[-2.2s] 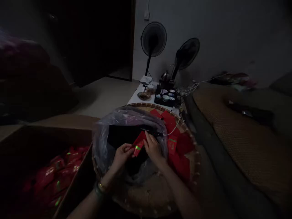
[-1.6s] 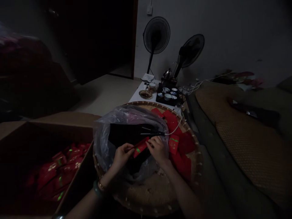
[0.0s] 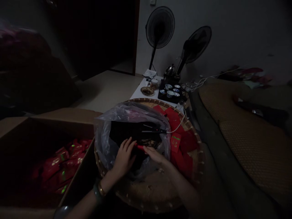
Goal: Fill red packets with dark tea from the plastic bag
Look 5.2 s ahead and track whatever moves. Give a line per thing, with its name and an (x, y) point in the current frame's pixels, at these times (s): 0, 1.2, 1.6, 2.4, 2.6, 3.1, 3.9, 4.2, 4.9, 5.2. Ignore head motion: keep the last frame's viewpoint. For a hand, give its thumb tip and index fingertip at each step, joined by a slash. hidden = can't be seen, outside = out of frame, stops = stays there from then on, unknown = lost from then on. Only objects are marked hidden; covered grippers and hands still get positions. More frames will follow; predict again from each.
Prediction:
red foil tea packet: (140, 147) (133, 142) (133, 143) (130, 150) (128, 154) (128, 153) (133, 152) (134, 149) stops
handful of dark tea leaves: hidden hidden hidden hidden hidden hidden (141, 138) (143, 141) (143, 145) (141, 146)
left hand: (133, 154)/(136, 142) (128, 148)/(133, 141) (129, 149)/(133, 145) (121, 151)/(127, 146) (123, 150)/(129, 149) (126, 147)/(130, 146) (128, 148)/(131, 145) (128, 144)/(131, 142) (132, 144)/(135, 139) (133, 145)/(135, 139)
right hand: (143, 146)/(137, 148) (129, 149)/(129, 149) (129, 154)/(125, 153) (135, 131)/(130, 128) (134, 131)/(131, 128) (130, 136)/(126, 129) (144, 136)/(139, 133) (143, 147)/(140, 137) (144, 152)/(138, 142) (141, 151)/(137, 146)

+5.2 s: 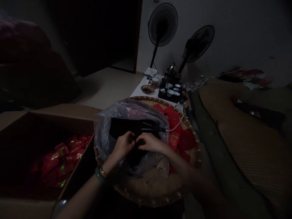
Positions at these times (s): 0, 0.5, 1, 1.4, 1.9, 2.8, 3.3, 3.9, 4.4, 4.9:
left hand: (132, 142)/(134, 136) (131, 142)/(133, 137) (130, 143)/(132, 137) (129, 144)/(130, 138) (129, 144)/(130, 139) (131, 143)/(132, 140) (132, 150)/(134, 146) (134, 148)/(136, 146) (140, 152)/(139, 151) (144, 153)/(140, 152)
right hand: (140, 148)/(136, 143) (139, 146)/(136, 145) (139, 145)/(133, 136) (138, 149)/(134, 143) (137, 152)/(135, 146) (139, 150)/(138, 146) (143, 143)/(143, 144) (141, 147)/(142, 146) (143, 142)/(143, 144) (143, 150)/(140, 149)

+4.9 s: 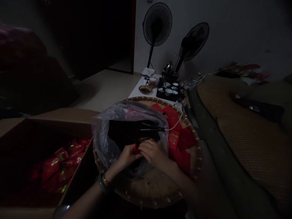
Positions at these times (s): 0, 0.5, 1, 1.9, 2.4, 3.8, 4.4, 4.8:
red foil tea packet: (136, 149) (135, 149) (135, 149) (136, 147) (140, 149) (142, 147) (139, 150) (139, 152)
left hand: (144, 155)/(140, 154) (139, 152)/(141, 147) (135, 152)/(139, 148) (142, 153)/(140, 152) (140, 141)/(142, 143) (140, 143)/(140, 142) (141, 142)/(140, 140) (143, 143)/(143, 143)
right hand: (142, 151)/(138, 151) (148, 151)/(145, 146) (146, 149)/(144, 146) (145, 145)/(144, 141) (145, 143)/(146, 144) (144, 141)/(143, 139) stops

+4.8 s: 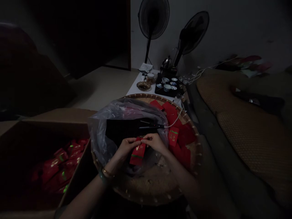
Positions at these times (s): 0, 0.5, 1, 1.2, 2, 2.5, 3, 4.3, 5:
red foil tea packet: (138, 151) (139, 150) (139, 151) (139, 149) (139, 139) (145, 139) stops
left hand: (141, 142)/(142, 142) (143, 147)/(144, 146) (146, 150)/(145, 146) (146, 147)/(146, 145) (145, 139)/(144, 136) (152, 137)/(149, 136) (151, 138)/(150, 136) stops
right hand: (141, 140)/(141, 140) (139, 138)/(139, 138) (131, 140)/(136, 140) (132, 135)/(137, 135) (149, 131)/(145, 122) (148, 131)/(144, 128) (147, 131)/(144, 128) (148, 131)/(145, 125) (146, 129)/(144, 126)

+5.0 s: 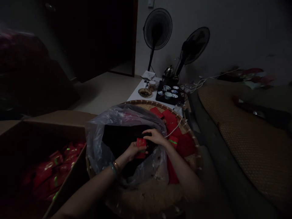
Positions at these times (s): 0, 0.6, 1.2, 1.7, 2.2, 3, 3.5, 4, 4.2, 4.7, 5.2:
red foil tea packet: (141, 148) (139, 148) (133, 151) (123, 143) (130, 147) (133, 146) (138, 147) (136, 145) (137, 145) (139, 145) (128, 135)
left hand: (147, 147)/(147, 145) (146, 150)/(145, 146) (130, 142)/(132, 142) (124, 143)/(127, 142) (127, 143)/(132, 141) (136, 145)/(134, 142) (141, 145)/(139, 142) (139, 144)/(137, 141) (139, 144)/(138, 141) (128, 138)/(133, 138) (122, 136)/(122, 129)
right hand: (144, 137)/(142, 133) (141, 137)/(142, 138) (134, 154)/(134, 146) (125, 144)/(125, 138) (129, 145)/(126, 150) (144, 137)/(141, 130) (144, 138)/(142, 134) (144, 130)/(143, 127) (140, 134)/(140, 135) (140, 144)/(142, 143) (126, 135)/(123, 135)

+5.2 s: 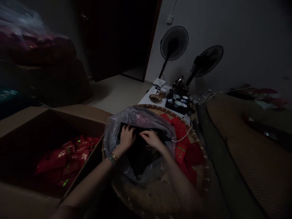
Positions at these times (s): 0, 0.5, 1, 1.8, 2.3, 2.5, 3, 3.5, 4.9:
red foil tea packet: hidden hidden hidden (140, 152) (133, 139) (136, 144) (141, 149) (141, 151) (147, 157)
small stack of red packets: hidden (144, 124) (144, 132) (145, 153) (141, 129) stops
left hand: (136, 135)/(136, 129) (133, 137)/(134, 127) (134, 135)/(132, 125) (134, 140)/(133, 140) (130, 144)/(125, 140) (137, 150)/(133, 144) (142, 156)/(142, 155) (140, 152)/(139, 151) (139, 156)/(140, 151)
right hand: (141, 135)/(138, 134) (147, 121)/(148, 116) unknown

